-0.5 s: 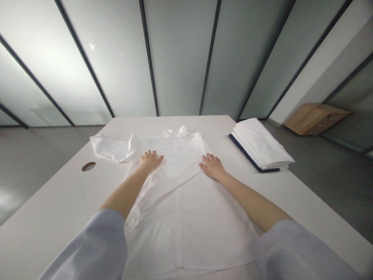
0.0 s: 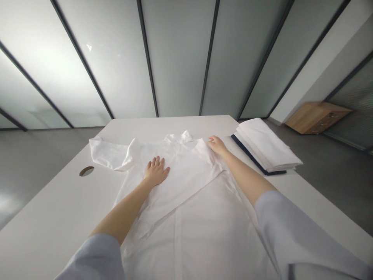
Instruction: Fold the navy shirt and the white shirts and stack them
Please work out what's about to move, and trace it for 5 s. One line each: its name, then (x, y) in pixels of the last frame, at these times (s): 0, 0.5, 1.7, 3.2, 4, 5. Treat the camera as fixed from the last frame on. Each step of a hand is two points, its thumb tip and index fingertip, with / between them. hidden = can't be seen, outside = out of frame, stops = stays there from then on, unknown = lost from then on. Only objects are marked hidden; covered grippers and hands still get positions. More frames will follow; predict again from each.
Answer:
white long-sleeved shirt: (181, 194) (181, 195) (179, 193) (180, 192) (180, 192) (182, 176)
right hand: (210, 141)/(207, 138) (204, 137)/(204, 138) (209, 148)/(209, 150) (200, 167)/(201, 158) (196, 149)/(200, 143) (187, 160)/(191, 151)

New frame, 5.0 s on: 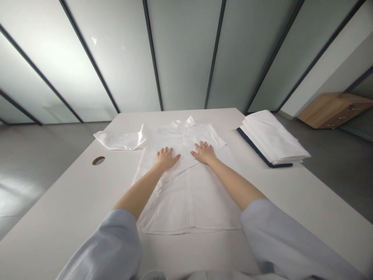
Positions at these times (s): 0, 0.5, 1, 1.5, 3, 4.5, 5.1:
right hand: (191, 152)/(195, 144) (198, 156)/(200, 148) (202, 158)/(202, 152) (202, 158)/(202, 152) unknown

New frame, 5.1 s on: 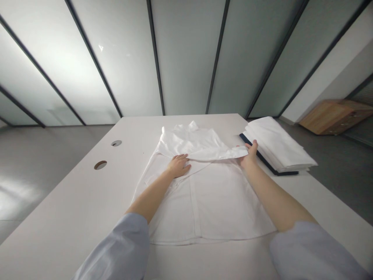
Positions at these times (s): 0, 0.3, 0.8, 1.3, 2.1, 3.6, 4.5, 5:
white long-sleeved shirt: (194, 175) (193, 174) (193, 174) (193, 174) (193, 175) (191, 189) stops
left hand: (190, 166)/(190, 161) (182, 162)/(184, 154) (159, 151)/(163, 148) (149, 152)/(150, 149) (149, 147)/(151, 143) (157, 141)/(156, 139) (166, 152)/(160, 146) (168, 160)/(164, 154)
right hand: (253, 140)/(241, 143) (233, 156)/(234, 149) (242, 162)/(243, 160) (237, 184)/(234, 180) (236, 176)/(232, 173) (217, 164)/(213, 162) (214, 166)/(215, 158) (212, 167)/(213, 157)

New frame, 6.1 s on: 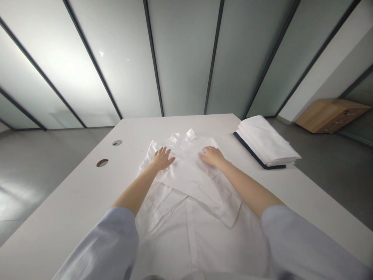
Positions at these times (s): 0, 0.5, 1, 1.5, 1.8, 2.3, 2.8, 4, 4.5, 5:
white long-sleeved shirt: (189, 193) (190, 200) (190, 209) (188, 206) (189, 205) (190, 204) (190, 204) (188, 199) (186, 177) (185, 165)
left hand: (173, 158)/(170, 150) (173, 164)/(168, 156) (171, 154)/(166, 149) (171, 154)/(171, 150) (173, 148)/(174, 145) (173, 150)/(172, 145) (166, 151)/(162, 146) (187, 165)/(178, 156) (183, 153)/(178, 147) (183, 158)/(175, 151)
right hand: (201, 156)/(202, 151) (200, 162)/(202, 155) (201, 155)/(203, 151) (196, 150)/(196, 151) (199, 145)/(196, 145) (200, 148)/(199, 146) (203, 148)/(203, 145) (193, 147)/(194, 144) (188, 157)/(192, 150) (188, 154)/(192, 148)

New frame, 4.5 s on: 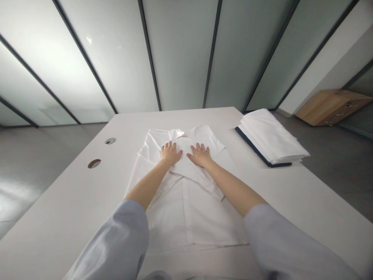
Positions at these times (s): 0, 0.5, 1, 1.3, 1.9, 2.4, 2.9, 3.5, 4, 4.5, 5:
white long-sleeved shirt: (185, 176) (184, 163) (184, 155) (184, 153) (184, 154) (184, 154) stops
left hand: (181, 151)/(176, 144) (182, 156)/(173, 148) (180, 153)/(176, 149) (182, 164)/(177, 156) (179, 171)/(177, 163) (188, 181)/(184, 167) (186, 183)/(188, 177) (187, 181)/(185, 172) (190, 190)/(187, 173) (183, 178)/(188, 177) (189, 179)/(184, 173)
right hand: (187, 155)/(191, 147) (187, 152)/(191, 145) (187, 155)/(190, 147) (190, 154)/(192, 147) (198, 168)/(197, 162) (196, 171)/(195, 165) (196, 174)/(198, 175) (194, 173)/(194, 172) (193, 177)/(194, 172) (191, 185)/(197, 179) (197, 173)/(192, 173)

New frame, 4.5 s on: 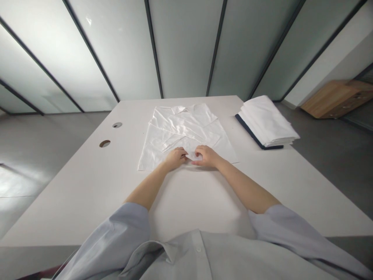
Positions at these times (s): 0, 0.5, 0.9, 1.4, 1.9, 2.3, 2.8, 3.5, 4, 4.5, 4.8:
white long-sleeved shirt: (184, 135) (184, 134) (184, 134) (184, 136) (187, 135) (187, 136) (185, 136) (185, 148) (190, 151) (184, 152) (183, 153)
left hand: (184, 158)/(189, 157) (189, 158)/(185, 154) (175, 159)/(180, 158) (163, 164)/(169, 162) (141, 155)/(145, 156) (129, 151)/(129, 152) (123, 115)/(123, 114) (153, 135)/(144, 127) (177, 137)/(174, 130) (175, 141)/(177, 130) (176, 142)/(178, 138)
right hand: (191, 163)/(196, 159) (196, 154)/(193, 154) (199, 158)/(197, 157) (221, 162)/(212, 157) (234, 152)/(226, 148) (240, 148)/(237, 150) (241, 102)/(237, 104) (212, 134)/(215, 123) (217, 123)/(214, 123) (208, 162)/(204, 164) (199, 143)/(196, 148)

